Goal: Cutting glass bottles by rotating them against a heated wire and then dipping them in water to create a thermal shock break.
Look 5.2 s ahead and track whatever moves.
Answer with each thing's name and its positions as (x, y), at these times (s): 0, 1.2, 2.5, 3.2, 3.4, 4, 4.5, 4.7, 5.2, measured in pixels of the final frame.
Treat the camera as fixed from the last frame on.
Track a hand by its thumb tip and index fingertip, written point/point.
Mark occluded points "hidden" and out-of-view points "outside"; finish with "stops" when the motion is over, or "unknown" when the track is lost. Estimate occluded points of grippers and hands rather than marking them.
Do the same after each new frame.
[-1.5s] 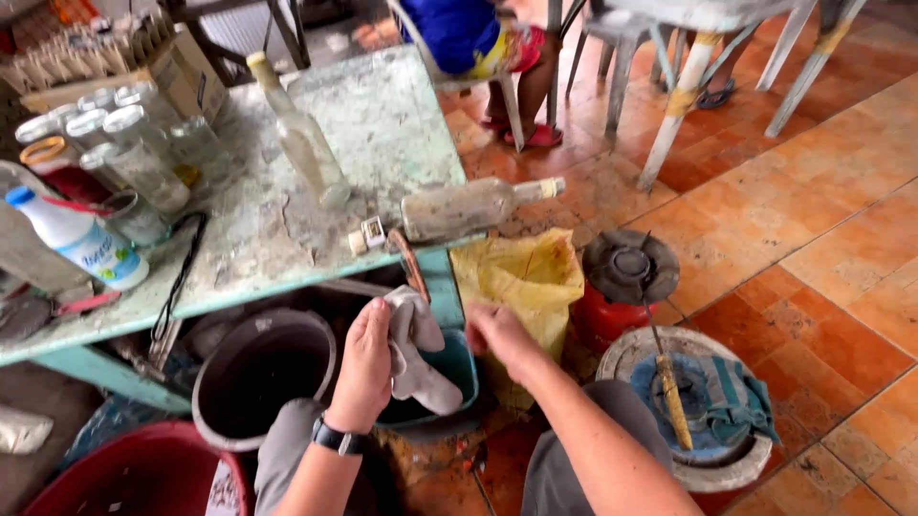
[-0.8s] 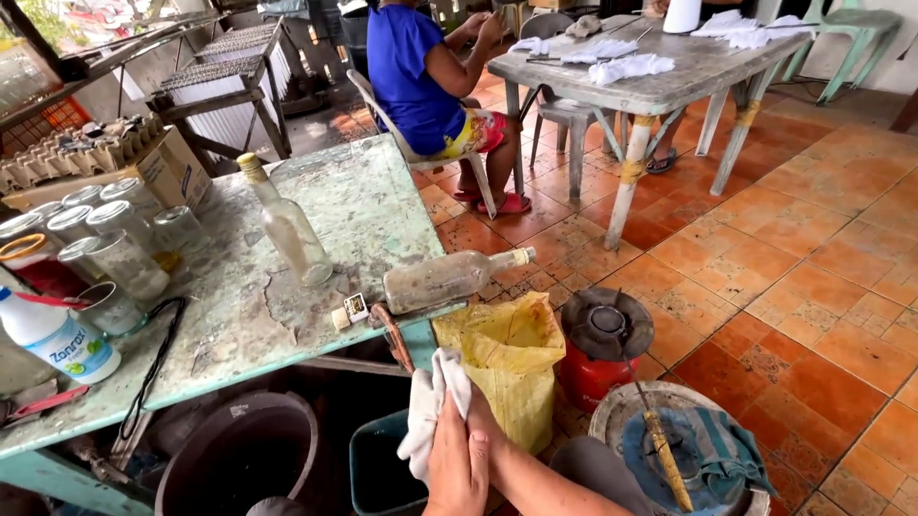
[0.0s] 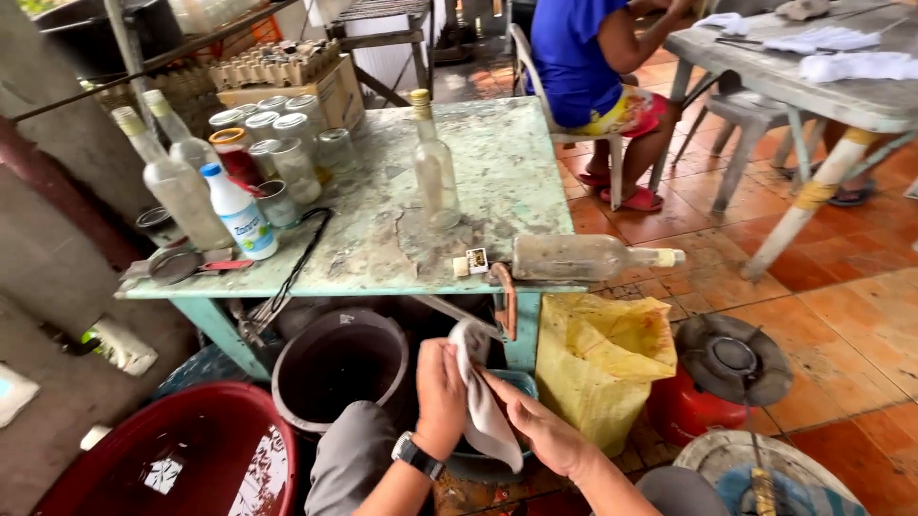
gray cloth rag: (483, 397) (358, 250) stops
left hand: (447, 345)/(456, 361) (418, 379)/(420, 385) (409, 371)/(420, 381) (429, 374)/(432, 379) (435, 374)/(438, 379) (447, 369)/(449, 375) (439, 376)/(439, 384) (433, 379)/(432, 388) (430, 378)/(431, 386)
right hand: (511, 394)/(481, 371) (501, 450)/(502, 438) (517, 440)/(522, 423) (509, 440)/(519, 429) (509, 440)/(520, 429) (525, 424)/(535, 418) (539, 428)/(546, 418) (540, 432)/(546, 418) (526, 432)/(533, 421)

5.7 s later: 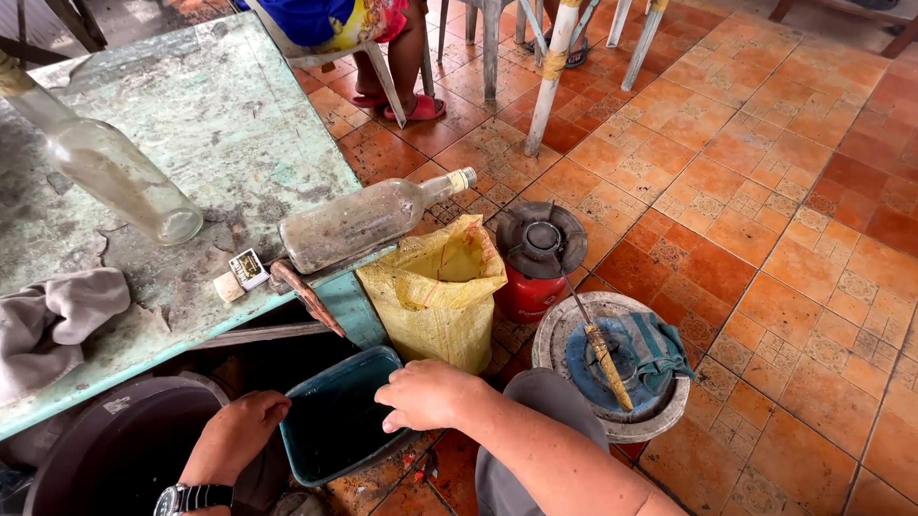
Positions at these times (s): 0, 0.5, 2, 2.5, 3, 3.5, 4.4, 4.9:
left hand: (282, 406)/(289, 409) (283, 403)/(289, 410) (281, 411)/(288, 418) (278, 408)/(286, 416) (273, 424)/(277, 431) (275, 426)/(280, 433) (281, 412)/(287, 421) (276, 420)/(279, 431)

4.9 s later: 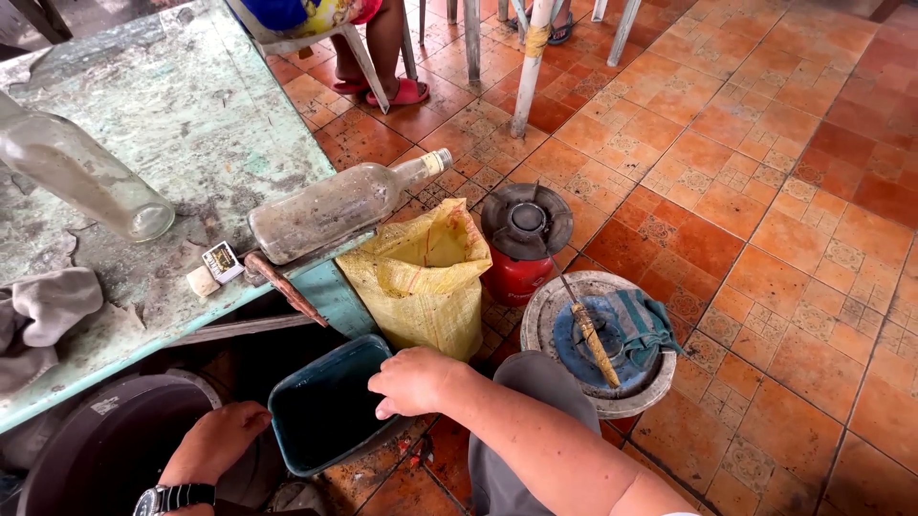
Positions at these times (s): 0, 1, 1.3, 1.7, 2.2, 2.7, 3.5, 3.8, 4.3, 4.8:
right hand: (379, 414)/(391, 395) (371, 422)/(380, 404) (361, 426)/(372, 405) (360, 424)/(369, 403) (373, 421)/(381, 400) (392, 420)/(401, 401) (367, 431)/(374, 411) (364, 431)/(373, 413) (378, 386)/(371, 370) (579, 308)/(583, 296)

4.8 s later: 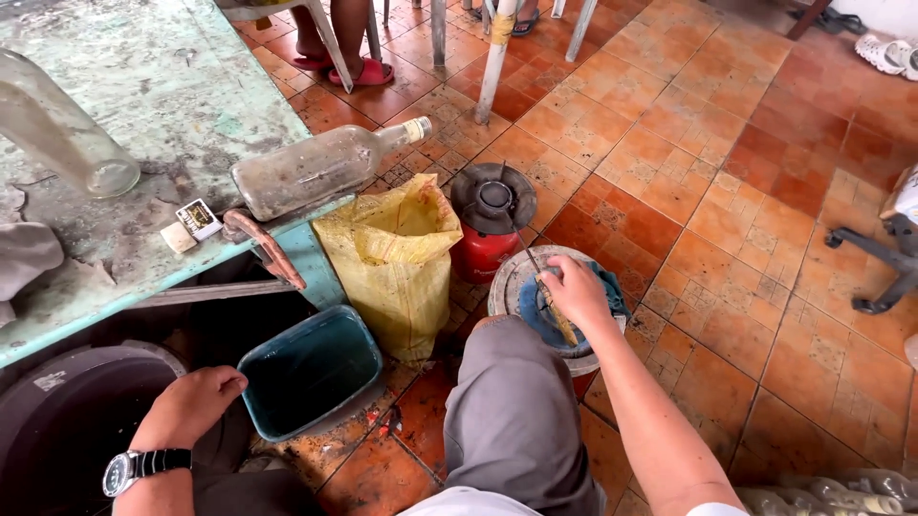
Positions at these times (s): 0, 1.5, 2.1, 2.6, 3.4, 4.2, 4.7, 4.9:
hooked metal rod with wooden handle: (532, 258) (530, 169) (430, 267) (399, 271) stops
left hand: (238, 380)/(246, 389) (318, 339)/(311, 340) (306, 193)/(285, 140) (310, 203)/(288, 141) (303, 203)/(282, 162) (307, 204)/(289, 141) (308, 207)/(285, 138) (304, 211)/(288, 141)
right hand: (545, 273)/(548, 264) (532, 229)/(520, 236) (445, 311)/(435, 328) (425, 310)/(417, 334) stops

